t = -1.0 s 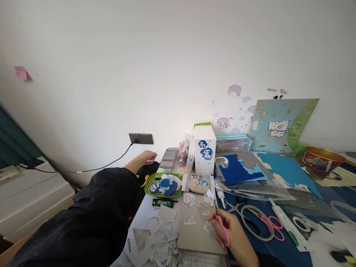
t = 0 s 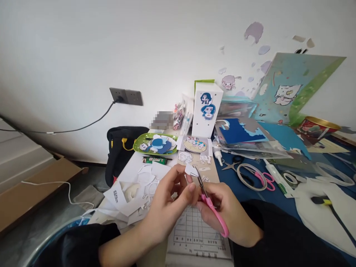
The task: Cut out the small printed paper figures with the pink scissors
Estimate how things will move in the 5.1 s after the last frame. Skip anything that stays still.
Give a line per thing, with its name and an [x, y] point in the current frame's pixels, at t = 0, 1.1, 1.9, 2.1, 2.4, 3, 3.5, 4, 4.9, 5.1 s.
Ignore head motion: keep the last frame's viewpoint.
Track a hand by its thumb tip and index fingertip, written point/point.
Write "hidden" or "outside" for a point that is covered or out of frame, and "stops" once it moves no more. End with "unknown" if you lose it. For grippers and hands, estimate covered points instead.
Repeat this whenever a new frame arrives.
pink-handled scissors: [208, 200] [210, 210] [208, 202] [209, 189] [207, 190] [195, 195] [202, 199] [212, 178] [221, 203] [221, 209]
small white paper figure: [191, 171] [188, 178] [180, 167] [182, 167] [187, 170] [190, 175] [190, 182] [192, 180] [188, 174] [187, 175]
left hand: [194, 182]/[193, 180] [193, 183]/[186, 192] [183, 170]/[177, 179] [183, 169]/[182, 179] [189, 173]/[193, 178] [191, 177]/[193, 185] [191, 185]/[193, 193] [194, 181]/[188, 189] [187, 172]/[183, 179] [187, 172]/[181, 181]
right hand: [197, 209]/[196, 210] [201, 221]/[198, 229] [198, 218]/[196, 214] [195, 209]/[194, 195] [195, 209]/[190, 187] [194, 201]/[186, 189] [202, 221]/[201, 212] [206, 185]/[204, 187] [226, 228]/[214, 215] [223, 231]/[219, 227]

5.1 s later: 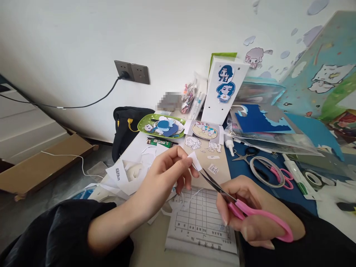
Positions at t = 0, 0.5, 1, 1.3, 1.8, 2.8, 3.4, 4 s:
pink-handled scissors: [236, 205] [236, 203] [234, 204] [229, 204] [232, 203] [231, 207] stops
small white paper figure: [195, 161] [198, 163] [199, 164] [198, 163] [198, 163] [200, 166] stops
left hand: [195, 157]/[188, 166] [198, 162]/[191, 171] [199, 162]/[193, 176] [198, 162]/[193, 175] [198, 163]/[193, 175] [201, 167]/[195, 179] [200, 168]/[194, 181] [201, 168]/[195, 182]
right hand: [242, 236]/[230, 225] [233, 227]/[227, 224] [229, 229]/[224, 223] [217, 231]/[214, 220] [221, 232]/[216, 220] [222, 240]/[216, 223] [224, 241]/[216, 223] [218, 237]/[216, 223]

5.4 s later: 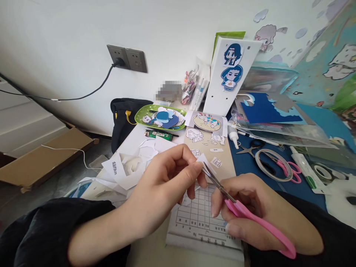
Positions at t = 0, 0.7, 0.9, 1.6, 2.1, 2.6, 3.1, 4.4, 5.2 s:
left hand: [204, 164]/[198, 179] [205, 163]/[197, 179] [205, 163]/[198, 179] [204, 161]/[199, 177] [204, 161]/[199, 177] [204, 162]/[198, 178] [203, 162]/[198, 177] [201, 160]/[200, 175] [199, 159]/[196, 178]
right hand: [223, 238]/[221, 222] [224, 231]/[218, 223] [227, 228]/[219, 223] [225, 226]/[217, 223] [223, 225]/[216, 223] [223, 228]/[216, 223] [222, 225]/[217, 224] [226, 224]/[213, 224] [222, 227]/[212, 224]

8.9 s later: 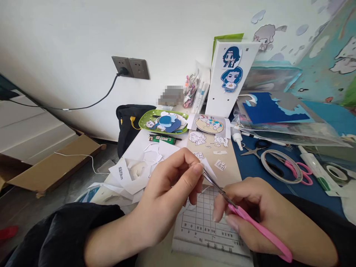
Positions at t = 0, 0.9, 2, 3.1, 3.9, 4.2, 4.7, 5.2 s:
pink-handled scissors: [236, 210] [236, 209] [235, 204] stops
left hand: [201, 164]/[198, 182] [202, 164]/[198, 182] [205, 164]/[203, 180] [211, 169]/[205, 181] stops
right hand: [230, 227]/[218, 231] [230, 226]/[216, 230] [231, 222]/[216, 221] [236, 221]/[219, 221] [234, 220]/[216, 221] [235, 221]/[216, 220] [233, 219]/[216, 220] [231, 219]/[214, 220]

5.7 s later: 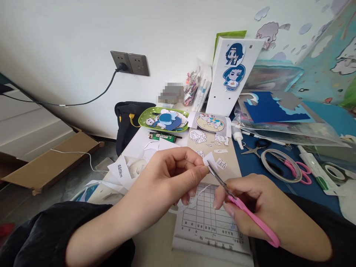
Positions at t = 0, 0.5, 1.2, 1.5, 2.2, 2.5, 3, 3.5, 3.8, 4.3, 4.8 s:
pink-handled scissors: [234, 200] [233, 199] [235, 200] [240, 185] [241, 177] [239, 176] [246, 177] [246, 180] [245, 180] [237, 171] [231, 181]
small white paper figure: [210, 161] [209, 161] [207, 170] [210, 171] [220, 177] [218, 176] [221, 176] [221, 179] [221, 180] [209, 165] [206, 159]
left hand: [211, 168]/[207, 176] [209, 167]/[205, 175] [207, 169]/[202, 175] [210, 174]/[201, 182] [219, 184]/[216, 191] [222, 183]/[219, 190] [218, 180]/[218, 189] [217, 182]/[223, 191] [218, 181]/[225, 194] [210, 168]/[209, 177] [209, 166]/[204, 171]
right hand: [230, 216]/[215, 217] [230, 217]/[216, 217] [225, 218]/[218, 216] [225, 198]/[224, 196] [221, 180]/[228, 178] [219, 181]/[227, 179] [225, 178]/[231, 178] [225, 183]/[232, 182] [224, 182]/[230, 181] [219, 183]/[218, 167] [218, 200]/[213, 174]

